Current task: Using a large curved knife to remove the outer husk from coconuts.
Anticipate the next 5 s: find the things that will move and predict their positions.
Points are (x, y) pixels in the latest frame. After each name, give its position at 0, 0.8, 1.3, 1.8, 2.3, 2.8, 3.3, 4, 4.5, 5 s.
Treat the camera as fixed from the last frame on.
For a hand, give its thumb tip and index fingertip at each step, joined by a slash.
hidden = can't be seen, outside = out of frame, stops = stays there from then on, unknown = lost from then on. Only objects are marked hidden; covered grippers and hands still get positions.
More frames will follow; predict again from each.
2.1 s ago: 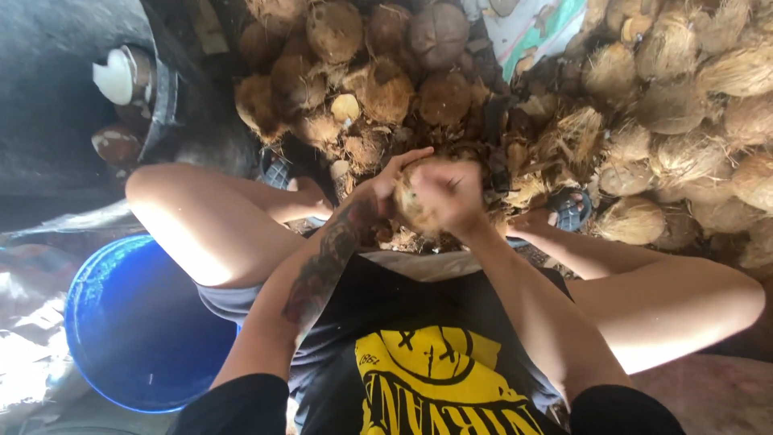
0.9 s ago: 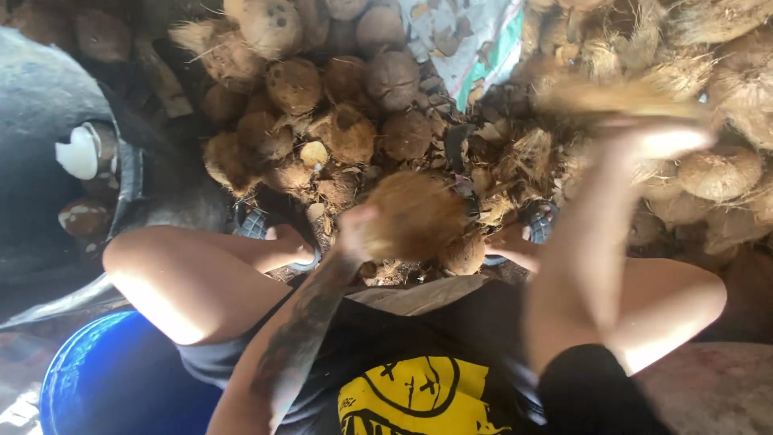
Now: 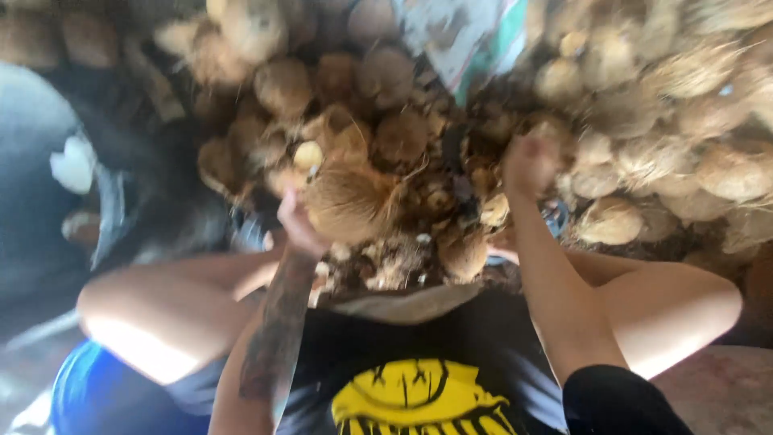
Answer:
coconut: (345, 204) (357, 198) (355, 197) (357, 200) (357, 195) (355, 199) (361, 207) (360, 202) (349, 198) (357, 201)
large curved knife: (457, 169) (490, 193) (407, 242) (407, 242) (402, 236) (399, 230) (415, 279) (602, 415) (417, 237) (406, 228)
left hand: (303, 186)/(330, 174) (318, 172)/(355, 167) (318, 170)/(351, 167) (329, 175)/(356, 168) (325, 171)/(356, 165) (327, 174)/(355, 169) (340, 201)/(367, 168) (333, 176)/(359, 167) (315, 179)/(350, 170) (325, 173)/(353, 172)
right hand: (525, 149)/(536, 152) (444, 245)/(448, 239) (411, 300)/(414, 305) (414, 292)/(415, 296) (414, 290)/(418, 291) (414, 288)/(417, 285) (410, 351)/(409, 340) (450, 336)/(463, 341) (397, 293)/(402, 284) (416, 283)/(416, 284)

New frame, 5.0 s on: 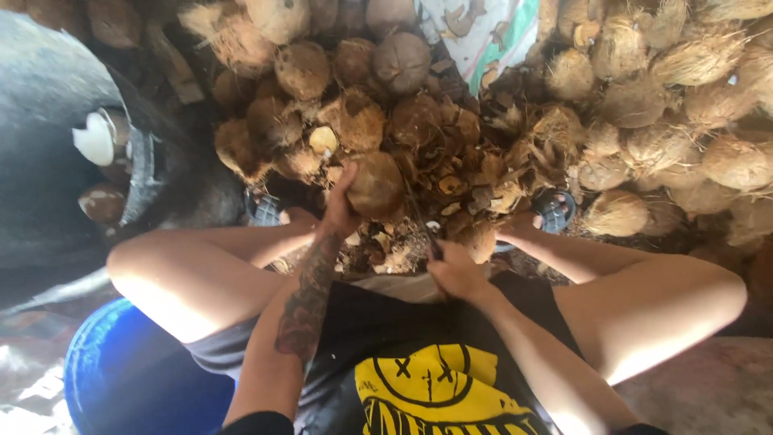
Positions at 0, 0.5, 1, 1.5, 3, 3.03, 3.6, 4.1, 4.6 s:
large curved knife: (419, 215) (422, 213) (443, 216) (428, 220) (452, 196) (467, 191) (425, 203) (428, 218) (411, 227)
left hand: (347, 156)/(371, 157) (344, 153)/(370, 154) (336, 153)/(365, 148) (338, 158)/(364, 154) (326, 159)/(362, 150) (330, 158)/(363, 150) (337, 157)/(368, 148) (331, 150)/(369, 151) (330, 153)/(360, 151)
right hand: (428, 268)/(428, 270) (428, 262)/(438, 282) (424, 267)/(429, 259) (428, 265)/(429, 267) (438, 260)/(436, 264) (440, 260)/(439, 261) (427, 263)/(429, 264) (429, 270)/(426, 269) (422, 267)/(421, 264)

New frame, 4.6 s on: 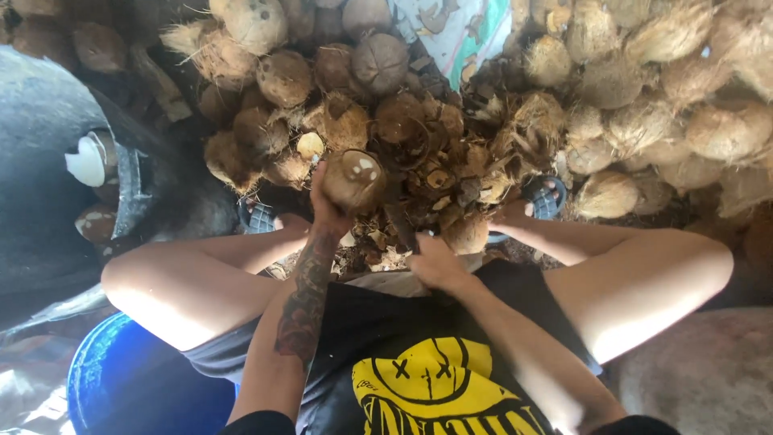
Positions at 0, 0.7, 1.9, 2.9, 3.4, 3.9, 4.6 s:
coconut: (354, 181) (359, 192) (366, 195) (367, 182) (364, 183) (351, 175) (366, 184)
large curved knife: (401, 221) (406, 216) (622, 248) (568, 294) (440, 180) (431, 222) (407, 215)
left hand: (316, 156)/(346, 152) (328, 156)/(354, 155) (351, 170)/(365, 171) (345, 162)/(363, 157) (346, 163)/(361, 162) (308, 156)/(343, 146) (354, 172)/(358, 153)
right hand: (415, 259)/(414, 257) (425, 262)/(426, 269) (453, 271)/(464, 269) (443, 332)/(453, 329) (438, 265)/(438, 267) (433, 266)/(436, 276) (422, 275)/(427, 276)

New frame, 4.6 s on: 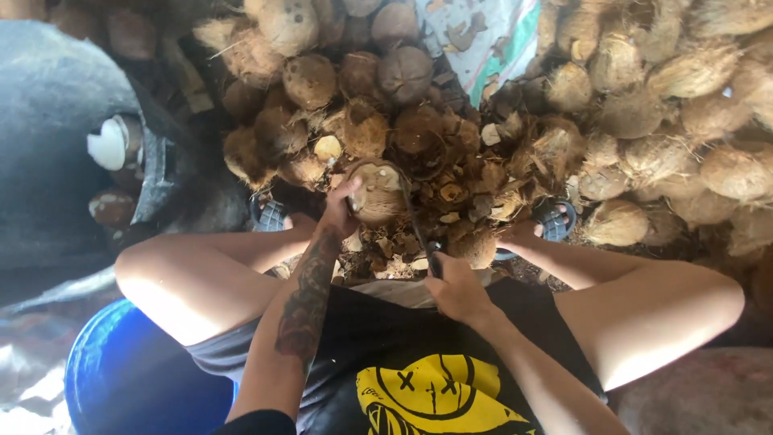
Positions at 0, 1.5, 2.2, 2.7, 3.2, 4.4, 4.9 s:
large curved knife: (417, 226) (407, 220) (452, 196) (420, 214) (410, 218) (468, 197) (427, 213)
left hand: (366, 180)/(371, 161) (339, 165)/(360, 164) (331, 165)/(365, 169) (334, 161)/(362, 165) (348, 167)/(367, 176) (325, 167)/(353, 165) (328, 174)/(356, 160)
right hand: (427, 286)/(432, 288) (414, 283)/(416, 284) (436, 263)/(438, 275) (430, 269)/(430, 271) (423, 272)/(423, 275) (446, 271)/(447, 274) (429, 275)/(426, 274)

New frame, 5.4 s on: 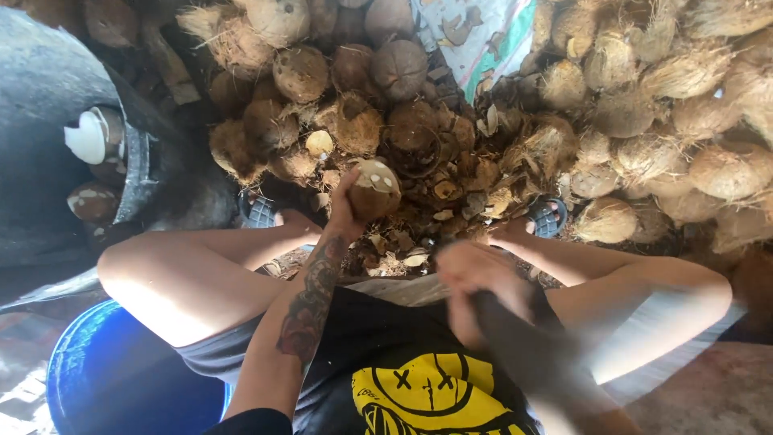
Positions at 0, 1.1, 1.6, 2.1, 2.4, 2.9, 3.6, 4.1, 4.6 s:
coconut: (373, 190) (386, 186) (372, 184) (371, 180) (358, 190) (367, 197) (374, 197) (369, 193) (379, 204)
large curved knife: (574, 369) (429, 267) (588, 377) (435, 220) (635, 270) (422, 224) (437, 230) (405, 222) (612, 318)
left hand: (357, 166)/(373, 163) (360, 165)/(385, 159) (353, 159)/(376, 159) (342, 167)/(367, 156) (314, 167)/(351, 162) (324, 174)/(358, 167) (343, 170)/(366, 169) (357, 171)/(372, 176) (372, 173)/(383, 182)
right hand: (443, 279)/(448, 283) (419, 318)/(423, 311) (467, 299)/(465, 309) (420, 286)/(422, 273) (463, 320)/(484, 324) (423, 270)/(431, 282) (435, 264)/(434, 266) (421, 265)/(423, 267) (438, 264)/(454, 227)

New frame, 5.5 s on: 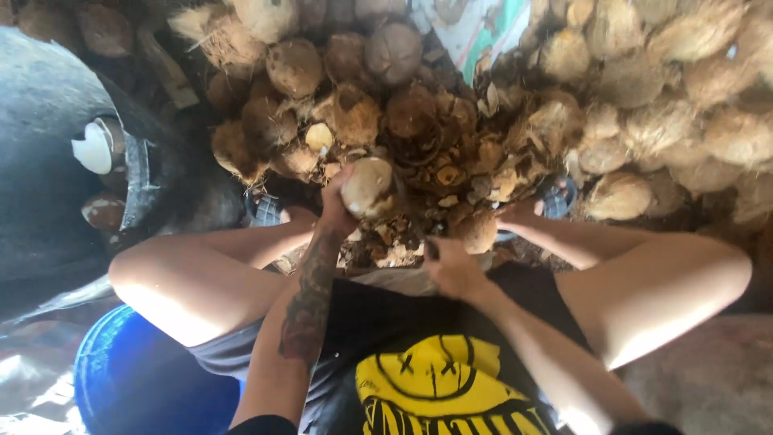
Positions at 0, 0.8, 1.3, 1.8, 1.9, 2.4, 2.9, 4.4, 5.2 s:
large curved knife: (418, 224) (574, 313) (410, 206) (423, 211) (413, 206) (432, 220) (502, 229) (451, 182) (563, 242)
left hand: (350, 160)/(368, 156) (328, 151)/(362, 155) (340, 158)/(364, 149) (360, 159)/(360, 158) (362, 163)/(360, 159) (359, 157)/(362, 155) (348, 163)/(376, 171) (324, 157)/(349, 151) (335, 168)/(359, 166)
right hand: (426, 257)/(426, 261) (444, 259)/(449, 258) (418, 254)/(416, 241) (414, 234)/(413, 233) (420, 249)/(421, 252) (411, 240)/(406, 234) (436, 267)/(444, 274) (435, 242)/(438, 251) (444, 264)/(458, 267)

